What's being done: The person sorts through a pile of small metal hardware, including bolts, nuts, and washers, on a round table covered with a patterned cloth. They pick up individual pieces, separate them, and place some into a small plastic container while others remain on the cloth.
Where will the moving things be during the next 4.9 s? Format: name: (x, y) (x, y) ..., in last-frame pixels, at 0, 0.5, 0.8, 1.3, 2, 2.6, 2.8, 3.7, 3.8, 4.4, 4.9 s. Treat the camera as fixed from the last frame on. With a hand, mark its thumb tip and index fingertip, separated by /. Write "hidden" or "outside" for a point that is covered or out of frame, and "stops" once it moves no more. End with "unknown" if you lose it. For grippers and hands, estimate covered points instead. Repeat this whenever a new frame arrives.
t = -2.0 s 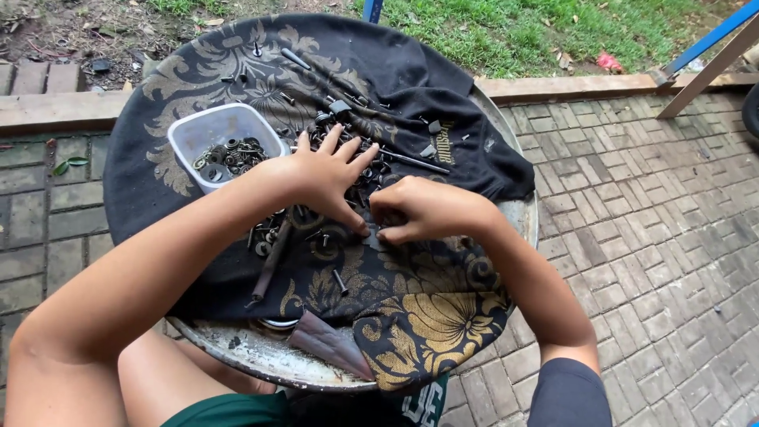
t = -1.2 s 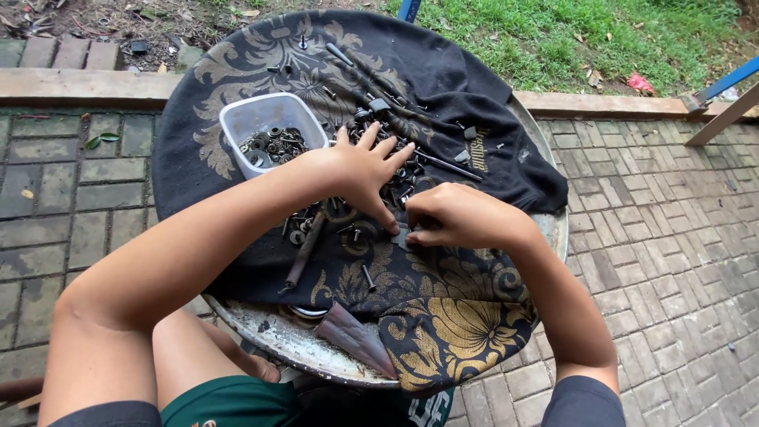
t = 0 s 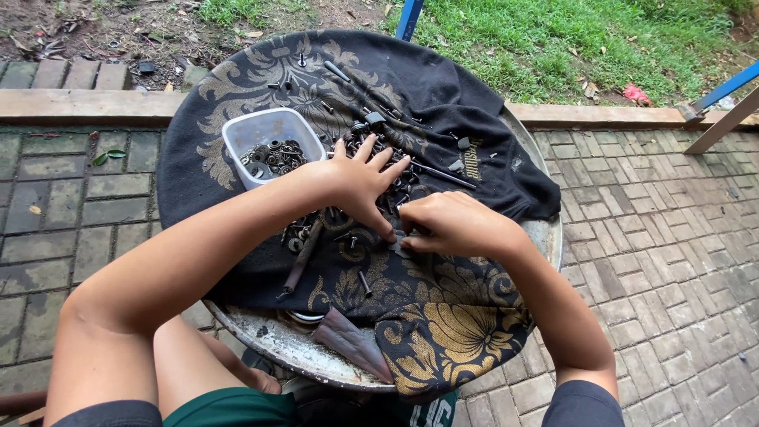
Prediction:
small metal nuts and washers: hidden hidden hidden hidden hidden hidden hidden (421, 209) (421, 212) (423, 218) (424, 229)
right hand: (407, 243)/(410, 233) (408, 245)/(410, 231) (406, 246)/(411, 231) (407, 248)/(411, 234) (410, 249)/(413, 234) (409, 245)/(408, 230) (415, 241)/(409, 229) (424, 220)/(421, 215) (422, 220)/(420, 216) (418, 230)/(418, 224) (416, 251)/(420, 233)

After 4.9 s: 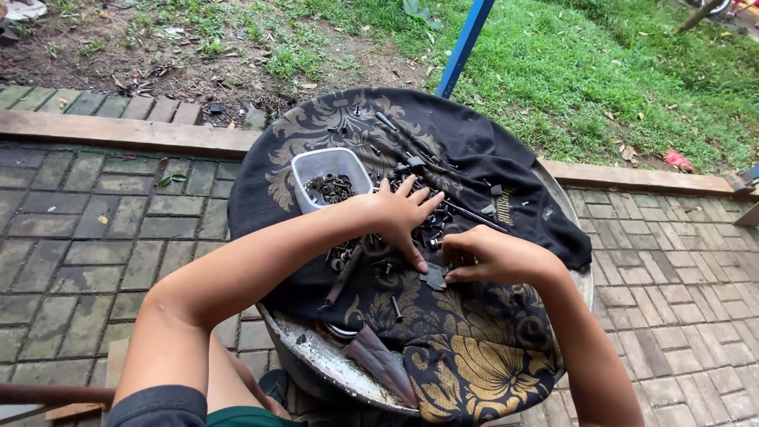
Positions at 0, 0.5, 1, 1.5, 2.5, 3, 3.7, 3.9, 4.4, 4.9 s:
right hand: (445, 282)/(450, 266) (442, 279)/(444, 264) (441, 276)/(441, 266) (444, 282)/(445, 272) (441, 282)/(438, 264) (438, 284)/(432, 263) (436, 287)/(440, 267) (437, 287)/(438, 266) (439, 286)/(435, 268) (439, 286)/(441, 271)

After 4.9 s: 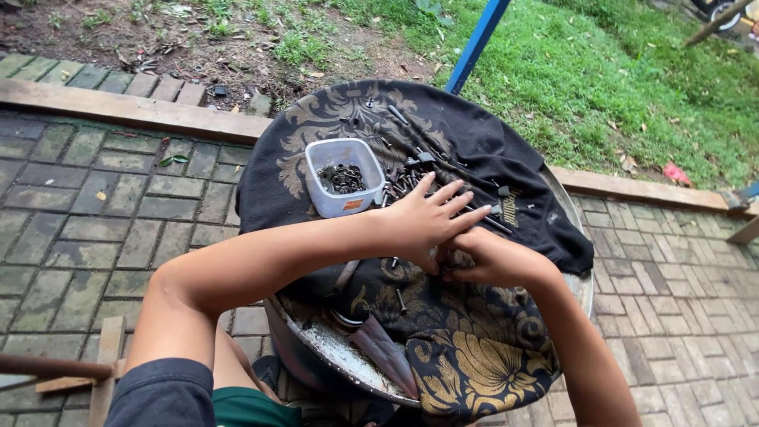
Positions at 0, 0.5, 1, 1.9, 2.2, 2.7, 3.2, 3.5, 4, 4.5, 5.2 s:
left hand: (430, 271)/(489, 209) (430, 284)/(483, 207) (435, 287)/(477, 207) (438, 289)/(471, 207) (435, 284)/(474, 210) (435, 277)/(469, 193) (435, 270)/(462, 192) stops

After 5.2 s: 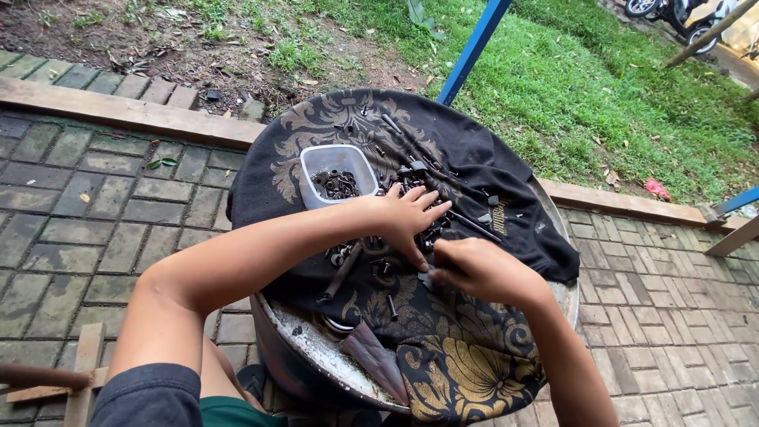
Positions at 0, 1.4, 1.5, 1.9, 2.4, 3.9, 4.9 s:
left hand: (427, 274)/(448, 203) (426, 274)/(448, 205) (423, 274)/(448, 207) (422, 274)/(446, 207) (420, 272)/(449, 211) (409, 262)/(479, 183) (421, 269)/(446, 185)
right hand: (439, 274)/(442, 263) (432, 284)/(436, 273) (434, 279)/(435, 266) (432, 277)/(439, 265) (429, 275)/(432, 260) (429, 271)/(431, 261) (425, 265)/(439, 256)

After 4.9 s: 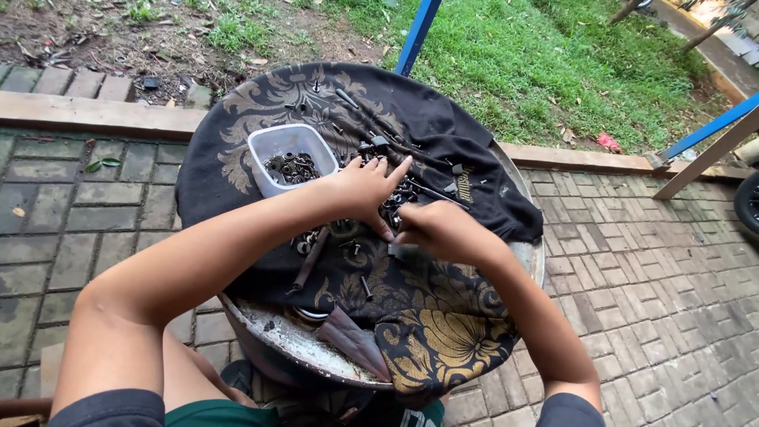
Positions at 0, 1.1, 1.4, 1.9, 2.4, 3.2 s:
small metal nuts and washers: hidden hidden hidden (405, 224) (413, 218) (454, 183)
right hand: (396, 242)/(409, 231) (400, 240)/(407, 229) (405, 241)/(411, 232) (404, 237)/(408, 231) (417, 220)/(413, 217) (450, 183)/(449, 181)

